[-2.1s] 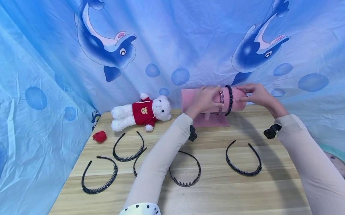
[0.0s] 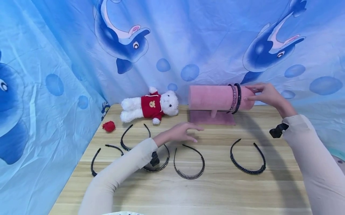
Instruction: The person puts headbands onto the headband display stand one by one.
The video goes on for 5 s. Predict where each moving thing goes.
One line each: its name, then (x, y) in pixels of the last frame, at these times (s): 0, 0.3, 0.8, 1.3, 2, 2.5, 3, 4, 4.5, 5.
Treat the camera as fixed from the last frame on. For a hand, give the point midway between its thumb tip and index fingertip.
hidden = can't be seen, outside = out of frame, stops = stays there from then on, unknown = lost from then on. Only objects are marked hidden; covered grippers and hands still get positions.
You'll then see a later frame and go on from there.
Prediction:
thin black toothed headband: (190, 177) (190, 177) (190, 176) (189, 177) (190, 175) (187, 169) (188, 163) (200, 145) (200, 136) (195, 128)
left hand: (198, 136) (197, 143) (198, 154) (200, 158) (201, 155) (195, 147) (187, 139) (181, 135) (180, 131) (177, 128)

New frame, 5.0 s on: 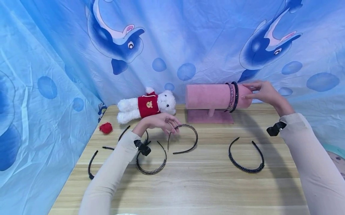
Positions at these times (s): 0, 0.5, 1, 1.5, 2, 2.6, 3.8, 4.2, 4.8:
thin black toothed headband: (192, 128) (184, 118) (176, 108) (173, 100) (174, 95) (176, 91) (188, 95) stops
left hand: (174, 129) (169, 123) (165, 116) (164, 110) (167, 104) (171, 98) (185, 97) (186, 95) (184, 91)

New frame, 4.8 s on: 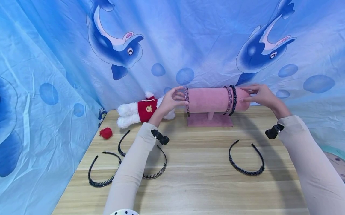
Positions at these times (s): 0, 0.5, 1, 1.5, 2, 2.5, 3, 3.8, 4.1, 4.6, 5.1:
thin black toothed headband: (187, 99) (188, 99) (188, 99) (193, 99) (197, 99) (199, 100) (203, 100) (213, 100) (213, 100) (214, 100) (219, 100)
left hand: (183, 94) (185, 94) (187, 95) (191, 95) (195, 95) (197, 95) (202, 95) (212, 95) (212, 96) (212, 98) (218, 97)

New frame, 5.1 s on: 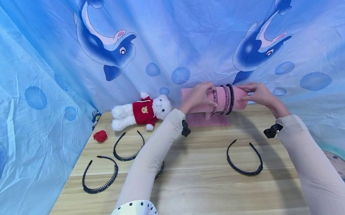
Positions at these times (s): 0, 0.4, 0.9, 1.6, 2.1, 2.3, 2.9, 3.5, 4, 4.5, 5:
thin black toothed headband: (216, 99) (218, 99) (221, 99) stops
thick black toothed headband: (248, 173) (248, 173) (248, 173) (248, 173) (248, 173) (248, 173) (248, 173) (248, 173) (248, 172) (247, 173) (242, 167)
left hand: (215, 96) (217, 96) (221, 95) (222, 94) (222, 94) (220, 97) (228, 133) (231, 153) (232, 164) (230, 168) (226, 165)

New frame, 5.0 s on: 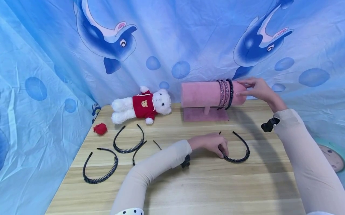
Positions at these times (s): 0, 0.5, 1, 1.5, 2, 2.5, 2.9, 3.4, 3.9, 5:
thick black toothed headband: (240, 161) (241, 151) (243, 139) (236, 128) (227, 124) (212, 119) (198, 113) (178, 109) (168, 104) (177, 90)
left hand: (224, 159) (224, 154) (226, 146) (224, 137) (217, 132) (202, 126) (188, 123) (168, 119) (160, 113) (174, 95)

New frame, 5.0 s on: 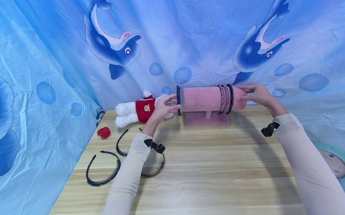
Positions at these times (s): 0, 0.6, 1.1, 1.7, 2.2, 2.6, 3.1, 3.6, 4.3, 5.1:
thick black toothed headband: (178, 94) (184, 95) (186, 96) (186, 97) (188, 97) (192, 97) (198, 98) (205, 97) (214, 97) (216, 98)
left hand: (175, 99) (181, 98) (183, 97) (184, 94) (187, 95) (192, 95) (198, 96) (204, 96) (214, 96) (216, 94)

